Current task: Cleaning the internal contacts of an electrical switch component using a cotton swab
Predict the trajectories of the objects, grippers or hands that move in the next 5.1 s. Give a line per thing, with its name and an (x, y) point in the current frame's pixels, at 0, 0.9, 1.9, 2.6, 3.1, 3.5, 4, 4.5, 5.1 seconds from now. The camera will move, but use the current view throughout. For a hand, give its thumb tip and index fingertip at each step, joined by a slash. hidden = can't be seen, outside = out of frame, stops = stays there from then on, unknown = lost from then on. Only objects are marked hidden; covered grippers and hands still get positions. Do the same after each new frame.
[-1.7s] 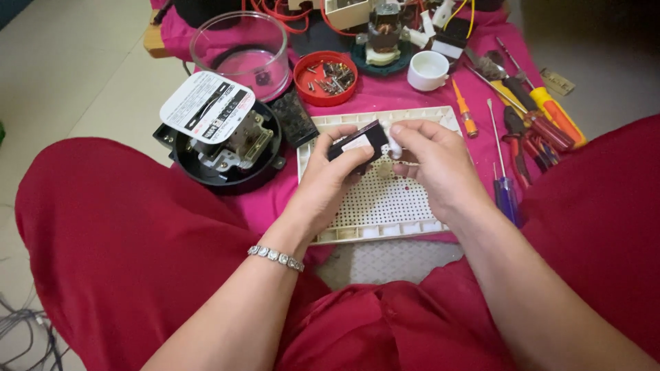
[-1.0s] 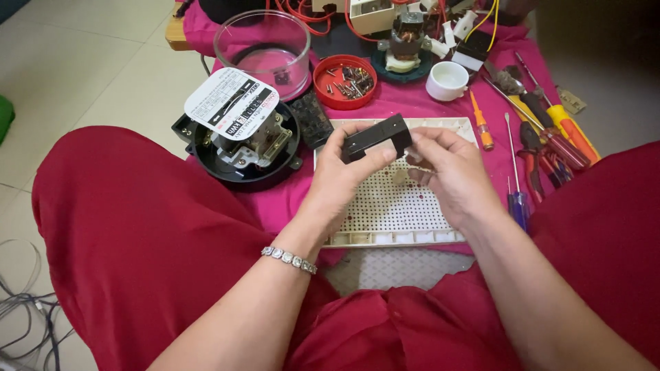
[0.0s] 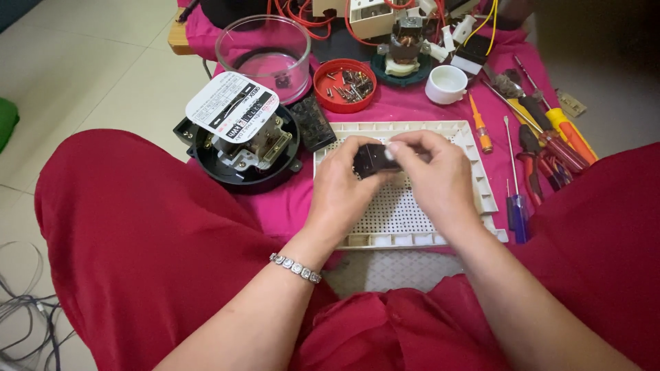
small black circuit breaker switch: (377, 160) (387, 143) (364, 168) (380, 164) (381, 167) (387, 167) (381, 165) (377, 163) (375, 163)
white cotton wad: (390, 153) (423, 137) (365, 166) (394, 150) (397, 153) (412, 148) (404, 156) (390, 151) (389, 152)
left hand: (392, 179)/(379, 147) (383, 138)/(379, 125) (387, 178)/(373, 119) (397, 184)/(386, 141) (391, 184)/(380, 119) (410, 181)/(391, 117) (402, 180)/(384, 121) (393, 180)/(381, 120) (391, 178)/(379, 119)
right hand: (395, 151)/(393, 143) (424, 127)/(422, 127) (366, 163)/(368, 156) (394, 140)/(395, 142) (395, 143)/(393, 152) (416, 129)/(413, 142) (403, 144)/(405, 140) (395, 156)/(397, 146) (396, 155)/(391, 146)

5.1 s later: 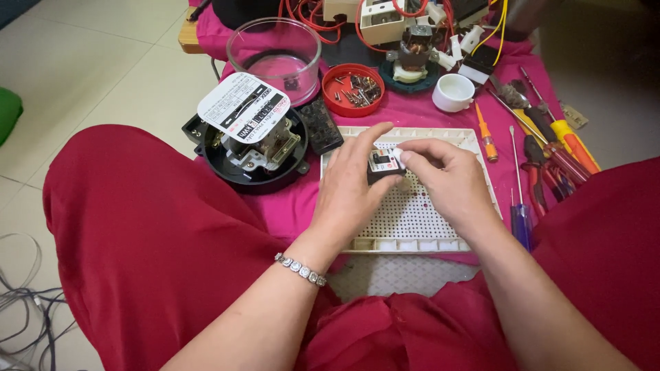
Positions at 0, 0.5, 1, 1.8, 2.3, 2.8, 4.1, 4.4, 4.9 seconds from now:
white cotton wad: (398, 155) (403, 155) (412, 148) (410, 146) (403, 149) (403, 148) (396, 160) stops
left hand: (400, 181)/(391, 122) (404, 191)/(398, 123) (408, 187)/(384, 116) (415, 187)/(386, 124) (414, 180)/(380, 120) (404, 171)/(376, 127) (400, 196)/(393, 143) (402, 200)/(397, 144) (400, 194)/(403, 133)
right hand: (405, 158)/(401, 149) (408, 161)/(406, 152) (419, 147)/(413, 143) (413, 147)/(417, 138) (409, 152)/(404, 144) (411, 152)/(410, 147) (407, 150)/(402, 150) (402, 157)/(400, 157) (394, 172)/(396, 157)

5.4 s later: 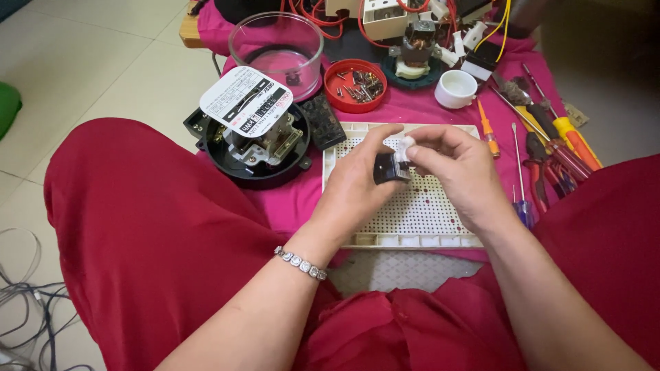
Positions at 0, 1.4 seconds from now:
right hand: (407, 151)/(410, 133) (415, 152)/(415, 147)

